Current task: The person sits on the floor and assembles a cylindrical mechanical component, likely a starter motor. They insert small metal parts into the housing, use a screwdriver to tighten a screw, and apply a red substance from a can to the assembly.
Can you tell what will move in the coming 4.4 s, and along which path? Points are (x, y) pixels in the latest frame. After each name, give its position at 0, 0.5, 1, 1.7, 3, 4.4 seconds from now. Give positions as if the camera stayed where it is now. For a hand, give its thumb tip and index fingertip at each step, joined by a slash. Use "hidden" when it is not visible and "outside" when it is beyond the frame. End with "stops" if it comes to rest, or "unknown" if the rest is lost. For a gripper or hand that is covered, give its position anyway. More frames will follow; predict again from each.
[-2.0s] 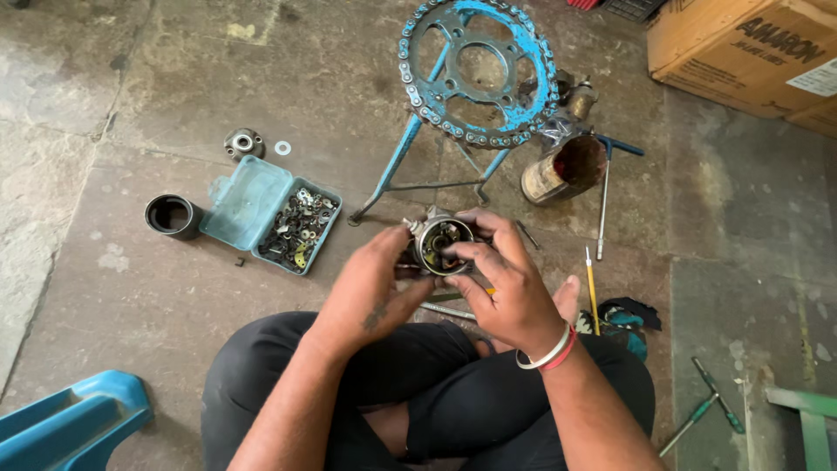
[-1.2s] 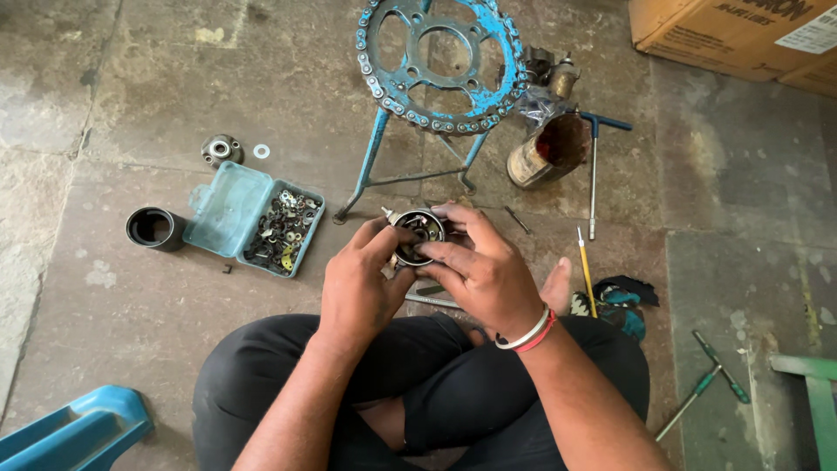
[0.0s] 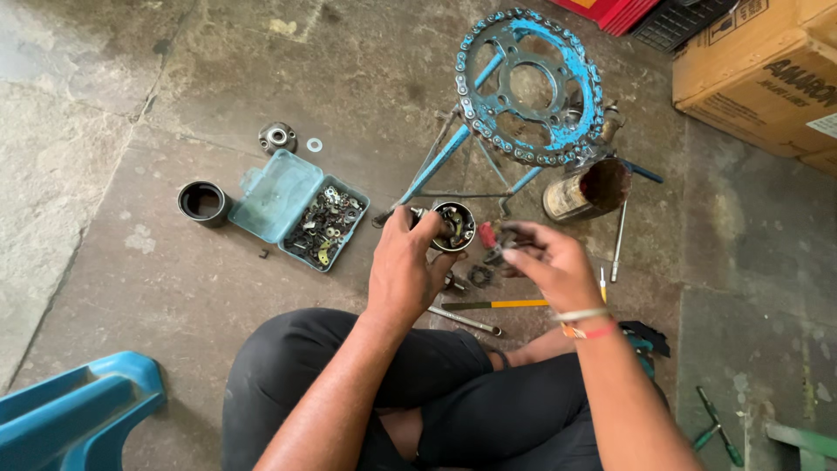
round metal motor end housing: (451, 226) (457, 236) (459, 239) (460, 222) (455, 227) (275, 148)
small metal spring clip: (509, 239) (483, 262) (483, 266) (489, 229) (460, 186) (229, 109)
left hand: (458, 260)/(439, 231) (457, 268)/(447, 242) (454, 270)/(450, 242) (455, 262)/(457, 222) (436, 244)/(444, 224) (274, 177)/(270, 152)
right hand: (507, 255)/(503, 226) (493, 275)/(502, 263) (493, 278)/(494, 264) (464, 261)/(485, 212) (512, 245)/(505, 233) (493, 244)/(487, 233)

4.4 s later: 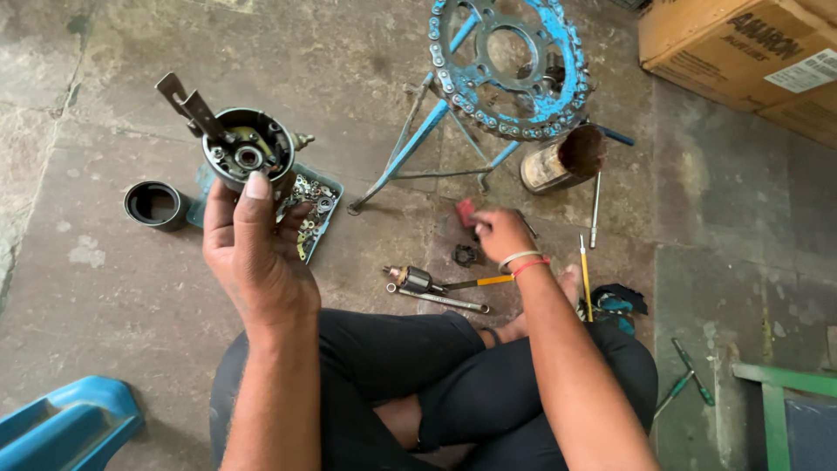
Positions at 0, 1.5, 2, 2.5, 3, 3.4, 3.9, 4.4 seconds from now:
round metal motor end housing: (250, 149) (478, 237) (486, 242) (487, 243) (490, 245) (488, 242) (487, 239) (484, 235)
small metal spring clip: (190, 107) (502, 236) (504, 237) (509, 235) (512, 242) (508, 236) (505, 233) (503, 225)
left hand: (253, 183)/(243, 153) (478, 276)/(468, 215) (481, 280)/(472, 221) (484, 279)/(473, 222) (486, 283)/(476, 227) (483, 280)/(473, 222) (483, 278)/(471, 220) (482, 273)/(466, 217)
right hand: (480, 224)/(473, 213) (519, 260)/(518, 242) (510, 258)/(519, 248) (505, 258)/(511, 247) (507, 263)/(512, 248) (501, 284)/(504, 263) (514, 256)/(530, 248) (510, 252)/(522, 245)

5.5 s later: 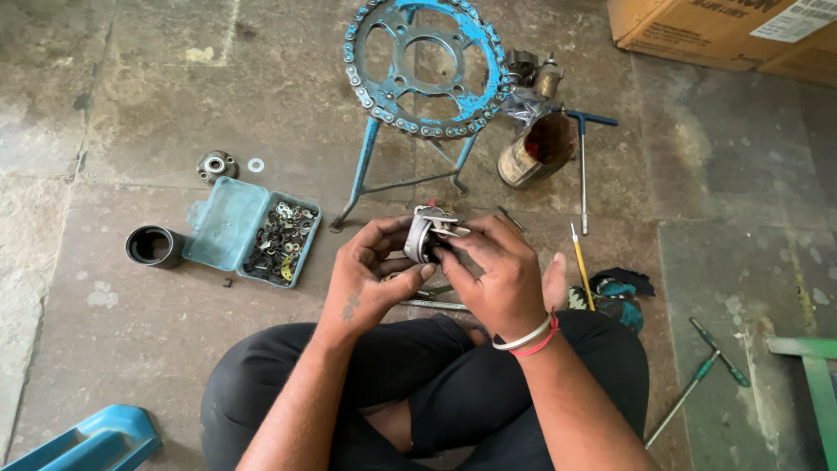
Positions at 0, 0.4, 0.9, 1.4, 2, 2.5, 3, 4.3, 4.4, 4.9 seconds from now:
right hand: (444, 250)/(445, 232) (445, 254)/(450, 240) (444, 253)/(438, 242) (442, 254)/(443, 240) (446, 258)/(441, 247) (445, 257)/(443, 253) (440, 264)/(440, 254) (438, 265)/(433, 249) (439, 265)/(433, 249) (441, 265)/(440, 246)

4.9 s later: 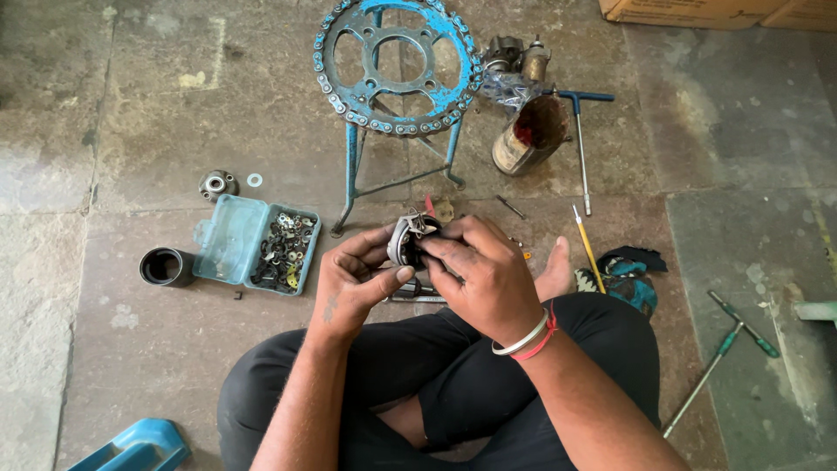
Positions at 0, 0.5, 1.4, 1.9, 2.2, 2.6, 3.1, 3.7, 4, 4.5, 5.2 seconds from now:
round metal motor end housing: (408, 242) (410, 245) (412, 242) (428, 227) (415, 235) (413, 236) (415, 237) (445, 221) (438, 232) (436, 227) (412, 231)
small metal spring clip: (422, 224) (426, 227) (405, 206) (417, 195) (395, 207) (392, 207) (394, 203) (429, 181) (418, 194) (415, 193) (386, 193)
motor armature with shaft: (409, 287) (409, 287) (409, 287) (409, 287) (409, 287) (411, 287) (412, 287) (413, 288) (415, 284) (333, 215) (356, 232)
left hand: (407, 275)/(400, 223) (408, 278)/(401, 230) (393, 264)/(403, 232) (416, 275)/(406, 227) (419, 272)/(405, 234) (414, 274)/(405, 243) (414, 276)/(405, 246) (400, 290)/(411, 273) (409, 277)/(409, 276) (344, 222)/(339, 201) (394, 251)/(359, 202)
right hand: (431, 259)/(426, 241) (431, 267)/(424, 242) (409, 276)/(417, 236) (423, 257)/(434, 228) (424, 261)/(427, 243) (422, 262)/(426, 239) (420, 266)/(424, 242) (442, 255)/(458, 228) (442, 268)/(456, 239) (437, 260)/(448, 233) (409, 265)/(417, 235)

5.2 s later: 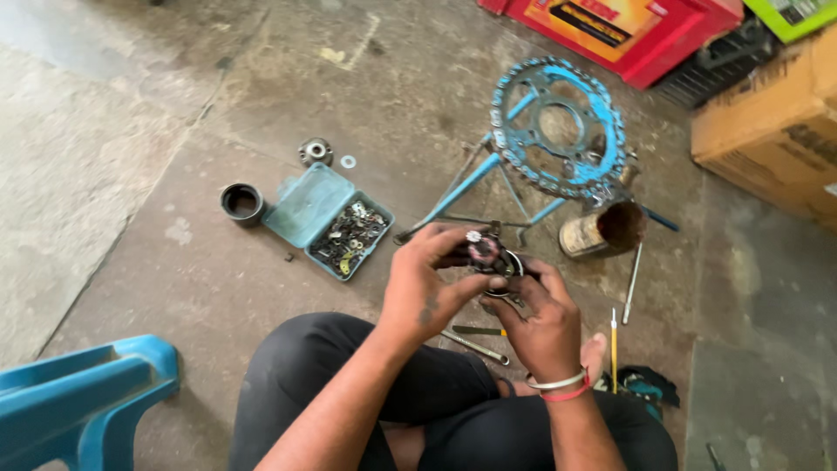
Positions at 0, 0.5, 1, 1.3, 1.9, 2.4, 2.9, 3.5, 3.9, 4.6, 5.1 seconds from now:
small metal spring clip: (494, 232) hidden hidden hidden hidden hidden hidden hidden hidden (512, 230) (504, 231)
motor armature with shaft: (485, 251) (485, 262) (483, 260) (481, 260) (480, 259) (491, 258) (485, 258) (487, 255) (485, 260) (444, 258) (472, 299)
left hand: (497, 282)/(486, 229) (493, 292)/(487, 236) (497, 289)/(481, 236) (496, 287)/(484, 233) (487, 283)/(487, 233) (484, 289)/(501, 234) (491, 283)/(497, 228) (490, 285)/(500, 227) (487, 288)/(498, 237) (443, 250)/(448, 225) (474, 324)/(492, 266)

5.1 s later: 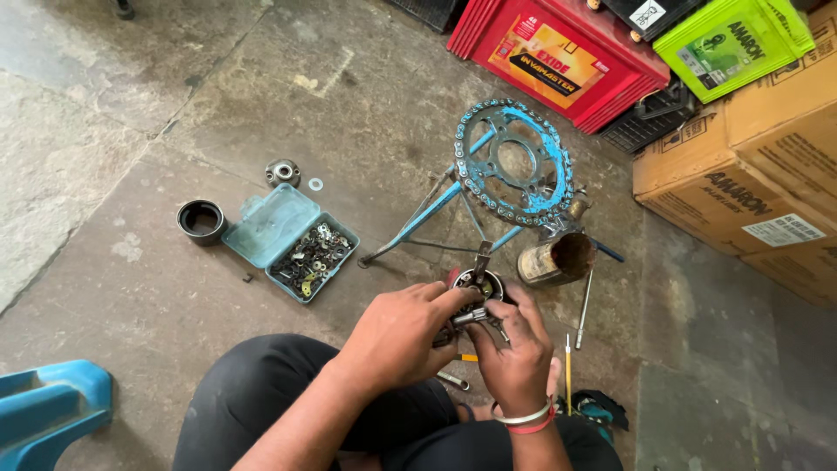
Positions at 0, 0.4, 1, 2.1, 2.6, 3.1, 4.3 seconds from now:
round metal motor end housing: (479, 293) (477, 293) (477, 295) (466, 299) (442, 289) (456, 278) (453, 281)
small metal spring clip: (483, 259) (479, 258) (480, 261) (472, 269) (443, 262) (459, 252) (475, 262)
motor armature with shaft: (454, 324) (451, 319) (432, 289) (394, 243) (383, 275) hidden hidden
left hand: (455, 349)/(472, 292) (454, 340)/(467, 293) (445, 319)/(444, 267) (403, 250)/(395, 213) (383, 289)/(385, 287) (421, 305)/(417, 272) (450, 310)/(451, 254)
right hand: (471, 324)/(488, 302) (467, 318)/(487, 301) (469, 321)/(485, 300) (458, 332)/(478, 310) (435, 309)/(450, 292) (446, 303)/(463, 285) (461, 296)/(464, 281)

